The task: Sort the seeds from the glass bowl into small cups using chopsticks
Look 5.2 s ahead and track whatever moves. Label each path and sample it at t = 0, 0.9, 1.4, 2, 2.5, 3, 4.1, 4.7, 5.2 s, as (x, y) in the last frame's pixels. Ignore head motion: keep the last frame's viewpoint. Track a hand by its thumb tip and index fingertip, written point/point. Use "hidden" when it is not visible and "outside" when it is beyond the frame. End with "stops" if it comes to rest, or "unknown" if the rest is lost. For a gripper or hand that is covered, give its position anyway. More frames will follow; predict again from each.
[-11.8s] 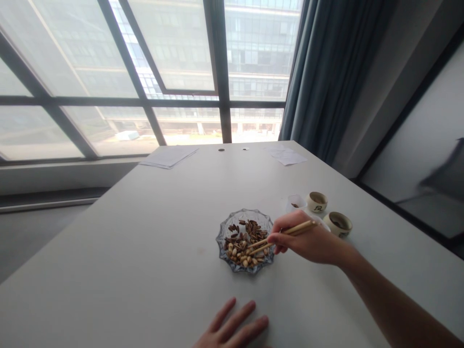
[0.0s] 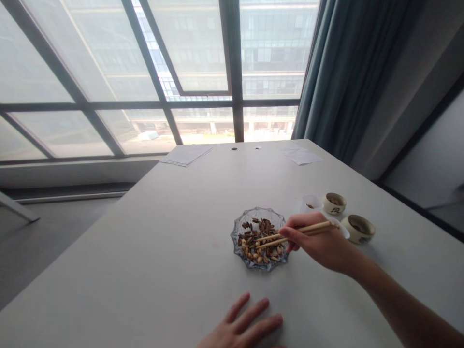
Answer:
pair of wooden chopsticks: (296, 234) (295, 232) (295, 233) (299, 230) (385, 183) (358, 193) (295, 239) (344, 211) (379, 184)
right hand: (277, 230)/(285, 244) (279, 229)/(284, 241) (277, 231)/(284, 244) (281, 225)/(290, 241) (366, 168)/(371, 186) (336, 180)/(336, 192) (273, 241)/(285, 252) (318, 201)/(321, 218) (362, 171)/(368, 187)

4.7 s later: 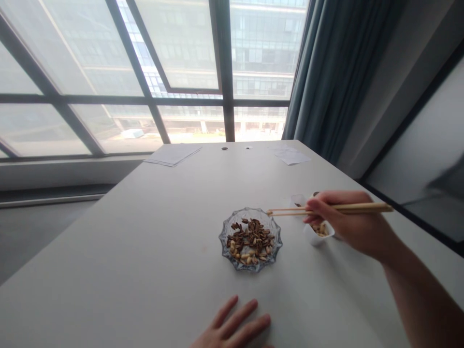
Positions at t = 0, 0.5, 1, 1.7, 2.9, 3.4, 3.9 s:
pair of wooden chopsticks: (328, 210) (360, 183) (320, 217) (286, 238) (344, 191) (285, 243) (285, 239)
right hand: (304, 201)/(307, 217) (345, 171)/(350, 186) (297, 210)/(303, 228) (267, 235)/(282, 253) (323, 180)/(324, 192) (269, 247)/(282, 256) (267, 243)/(278, 252)

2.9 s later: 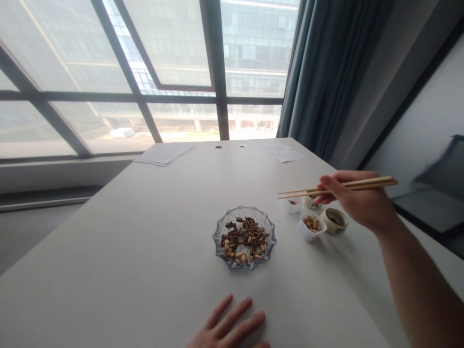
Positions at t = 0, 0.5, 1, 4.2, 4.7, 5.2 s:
pair of wooden chopsticks: (336, 188) (280, 241) (280, 236) (355, 179) (281, 232) (269, 233)
left hand: outside/(269, 345) (247, 347)/(270, 344) (247, 347)/(270, 345) unknown
right hand: (317, 177)/(317, 189) (264, 245)/(277, 254) (262, 241)/(273, 250) (337, 169)/(342, 181) (267, 229)/(272, 241) (254, 224)/(261, 239)

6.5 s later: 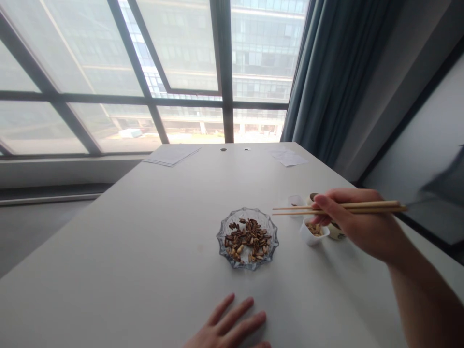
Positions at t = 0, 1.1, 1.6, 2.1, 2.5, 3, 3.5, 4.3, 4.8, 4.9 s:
pair of wooden chopsticks: (337, 209) (376, 205) (350, 208) (280, 242) (289, 234) (278, 241) (282, 240) (365, 214) (373, 206) (375, 205)
right hand: (312, 198)/(312, 214) (346, 192)/(351, 209) (319, 199)/(325, 217) (258, 243)/(268, 257) (271, 228)/(275, 241) (257, 241)/(266, 253) (261, 239)/(270, 252) (329, 199)/(328, 213) unknown

